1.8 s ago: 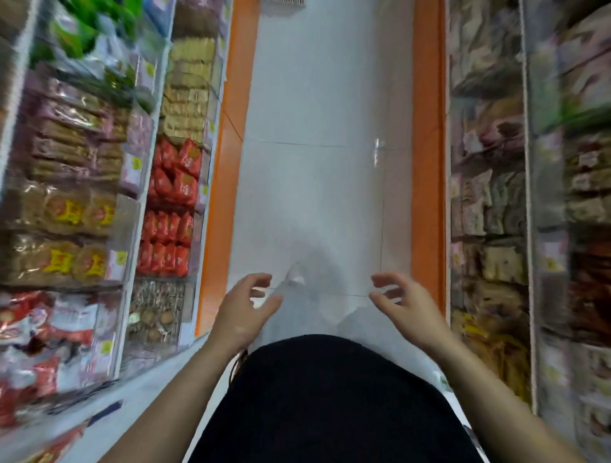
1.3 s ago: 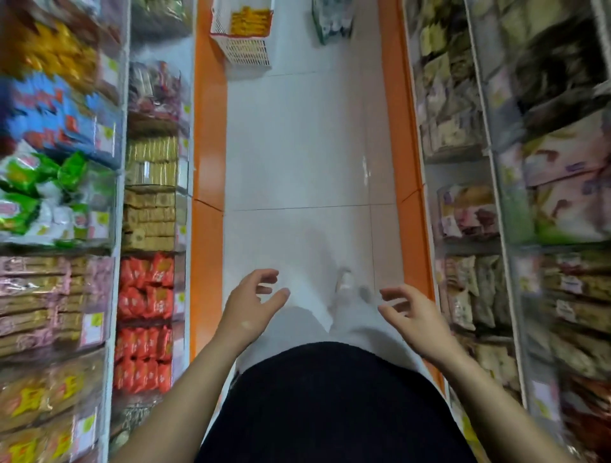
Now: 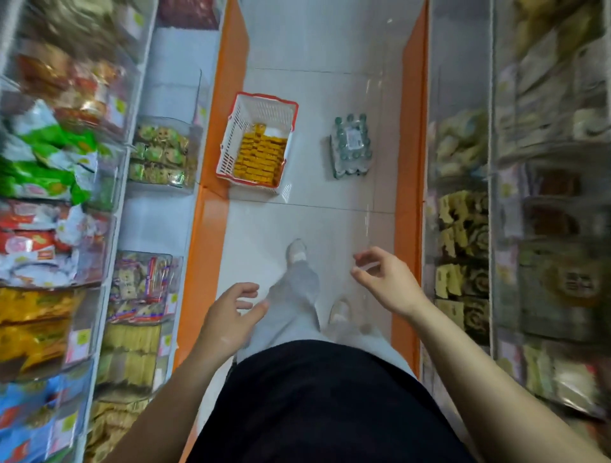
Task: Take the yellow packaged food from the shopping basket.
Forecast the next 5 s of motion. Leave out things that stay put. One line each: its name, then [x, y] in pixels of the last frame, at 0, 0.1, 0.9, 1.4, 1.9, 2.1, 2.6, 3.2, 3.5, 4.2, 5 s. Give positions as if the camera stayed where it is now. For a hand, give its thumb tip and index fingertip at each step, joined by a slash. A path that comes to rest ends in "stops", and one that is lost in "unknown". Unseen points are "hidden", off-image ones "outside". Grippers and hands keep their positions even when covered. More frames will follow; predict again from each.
left hand: [266, 301]/[259, 288] [262, 266]/[256, 254] [330, 36]/[320, 38] outside [206, 6]/[198, 22] [220, 49]/[214, 63] [253, 135]/[243, 142] [261, 140]/[250, 140] [260, 140]/[247, 137] [255, 141]/[247, 142] [237, 127]/[229, 134]
right hand: [352, 268]/[353, 257] [341, 233]/[344, 224] [404, 35]/[405, 36] outside outside [231, 11]/[228, 17] [249, 127]/[244, 128] [254, 135]/[251, 137] [260, 141]/[251, 139] [258, 142]/[250, 139] [235, 123]/[231, 127]

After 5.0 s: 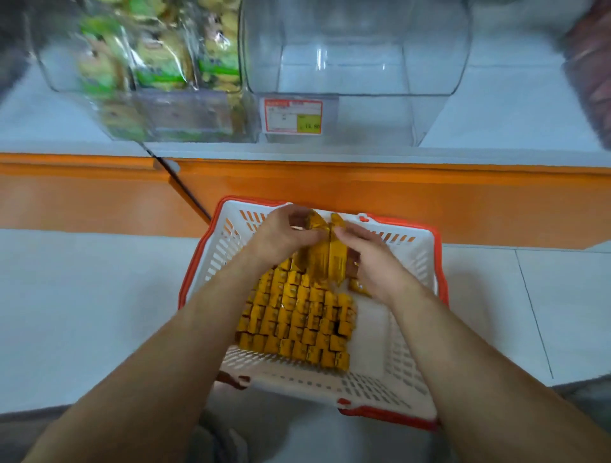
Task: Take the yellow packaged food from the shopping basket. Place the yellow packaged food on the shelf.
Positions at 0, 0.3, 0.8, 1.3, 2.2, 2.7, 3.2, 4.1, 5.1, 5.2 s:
yellow snack packet: [337, 250] [321, 211] [305, 205] [262, 151] [250, 120] [311, 15] [287, 15] outside stops
yellow snack packet: hidden hidden hidden [220, 153] [195, 113] [192, 37] [202, 33] [212, 23] [312, 2] [309, 3]
yellow snack packet: hidden hidden [237, 170] [184, 123] [154, 95] [148, 13] [166, 15] [184, 38] [150, 9] [154, 10]
left hand: [326, 234]/[314, 217] [300, 170]/[304, 198] [263, 142]/[259, 152] [224, 90]/[230, 114] [215, 73]/[191, 74] [213, 8]/outside [223, 19]/outside [240, 6]/[216, 22] [204, 18]/outside [204, 15]/outside
right hand: [331, 227]/[328, 221] [347, 164]/[308, 183] [323, 127]/[298, 161] [258, 96]/[255, 116] [211, 111]/[227, 66] [300, 7]/outside outside [187, 72]/outside outside outside

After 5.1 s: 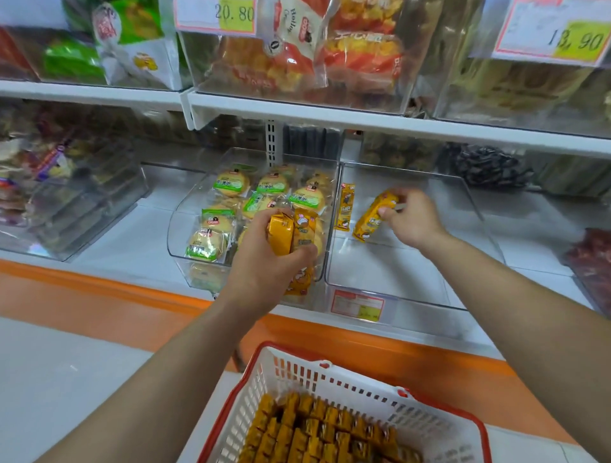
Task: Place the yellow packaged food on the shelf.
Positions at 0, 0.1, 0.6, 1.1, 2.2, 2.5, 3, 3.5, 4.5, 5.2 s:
yellow snack packet: [375, 216] [370, 212] [359, 209] stops
yellow snack packet: [305, 252] [305, 249] [306, 248] [348, 280] [382, 288] [394, 222] [373, 213] stops
yellow snack packet: [280, 236] [281, 234] [284, 237] [322, 273] [326, 283] [310, 260] [306, 249] [331, 270] [375, 270] [386, 214]
left hand: [316, 245]/[298, 213] [315, 242]/[297, 208] [313, 244]/[295, 212] [353, 275]/[343, 241] [343, 265]/[342, 255] [328, 255]/[315, 231] [321, 244]/[307, 221] [351, 269]/[335, 237] [365, 253]/[350, 232] [362, 281]/[328, 227]
right hand: [380, 210]/[383, 200] [375, 204]/[375, 194] [362, 199]/[371, 187] [367, 266]/[362, 253] [379, 288]/[377, 242] [389, 226]/[399, 195] [371, 213]/[381, 203] [369, 226]/[364, 217] [378, 255]/[380, 226] [387, 213]/[391, 208]

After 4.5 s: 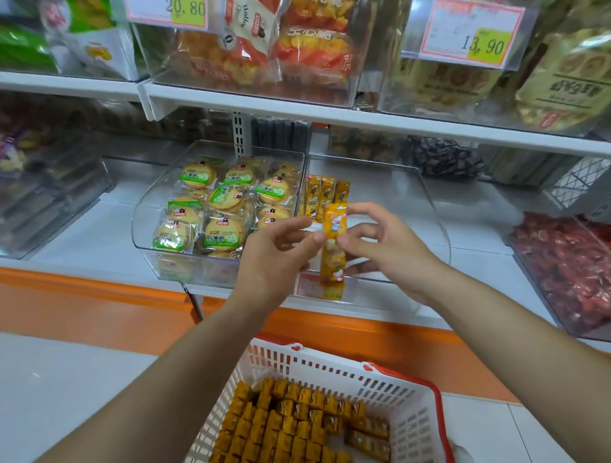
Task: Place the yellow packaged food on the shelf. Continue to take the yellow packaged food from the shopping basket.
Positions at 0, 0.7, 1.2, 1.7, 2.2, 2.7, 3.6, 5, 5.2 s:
yellow snack packet: [333, 251] [351, 204] stops
yellow snack packet: hidden hidden hidden hidden hidden hidden [338, 418] [378, 358] [364, 335]
left hand: [322, 236]/[310, 218] [324, 264]/[292, 215] [312, 261]/[290, 215] [302, 411]/[293, 394] [325, 426]/[324, 387] [328, 424]/[318, 387] [311, 415]/[308, 383] [315, 364]/[313, 330] [335, 351]/[330, 315]
right hand: [335, 237]/[337, 211] [352, 202]/[356, 197] [359, 207]/[368, 197] [346, 404]/[342, 396] [330, 432]/[338, 399] [332, 432]/[336, 406] [326, 420]/[331, 406] [362, 362]/[362, 333] [340, 336]/[346, 311]

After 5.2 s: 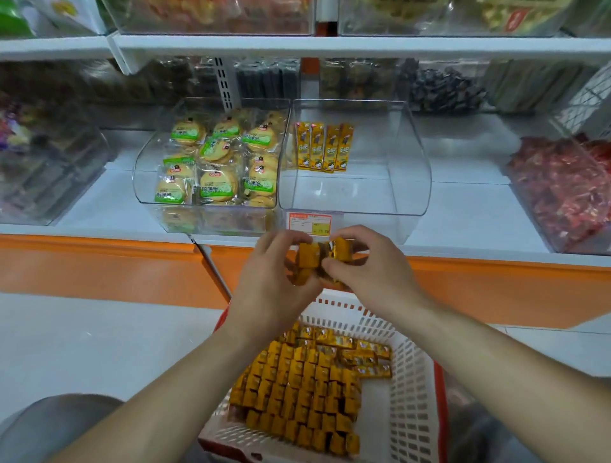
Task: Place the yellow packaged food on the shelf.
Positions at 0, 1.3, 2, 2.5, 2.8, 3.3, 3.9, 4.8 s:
yellow snack packet: [339, 253] [336, 244] [323, 247] [352, 148] [357, 145] stops
yellow snack packet: hidden [297, 267] [298, 259] [271, 213] [271, 204] [268, 204] [315, 232] [317, 215]
yellow snack packet: hidden [290, 214] [283, 208] [257, 170] [260, 162] [258, 162] [301, 190] [283, 182]
yellow snack packet: hidden [265, 237] [265, 229] [240, 187] [243, 177] [242, 178] [280, 199] [260, 186]
left hand: [318, 272]/[311, 241] [304, 239]/[297, 230] [308, 233]/[291, 218] [283, 186]/[264, 181] [279, 179]/[260, 166] [277, 180]/[259, 167] [320, 198]/[314, 194] [292, 185]/[283, 182]
right hand: [321, 258]/[326, 237] [356, 219]/[343, 204] [317, 275]/[333, 203] [351, 156]/[360, 131] [365, 142]/[363, 128] [360, 138]/[377, 125] [318, 224]/[315, 195] [309, 213]/[304, 181]

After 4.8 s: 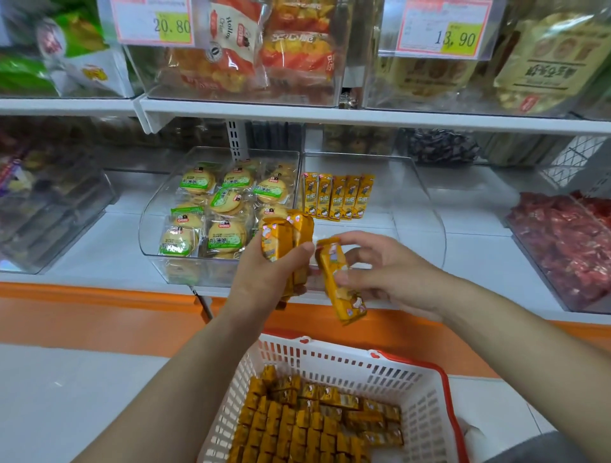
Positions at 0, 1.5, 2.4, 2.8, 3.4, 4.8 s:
yellow snack packet: [341, 281] [377, 199] stops
yellow snack packet: [301, 241] [343, 256] [391, 236] [396, 195] stops
yellow snack packet: [277, 245] [319, 257] [306, 261] [315, 247] [320, 247] [438, 215]
left hand: [310, 245]/[301, 241] [349, 267]/[340, 259] [331, 258]/[324, 253] [326, 254]/[319, 226] [333, 253]/[325, 227] [415, 226]/[409, 207]
right hand: [332, 278]/[324, 242] [342, 235]/[334, 220] [386, 233]/[398, 209] [397, 194]/[392, 174] [396, 187]/[396, 174] [442, 209]/[454, 187]

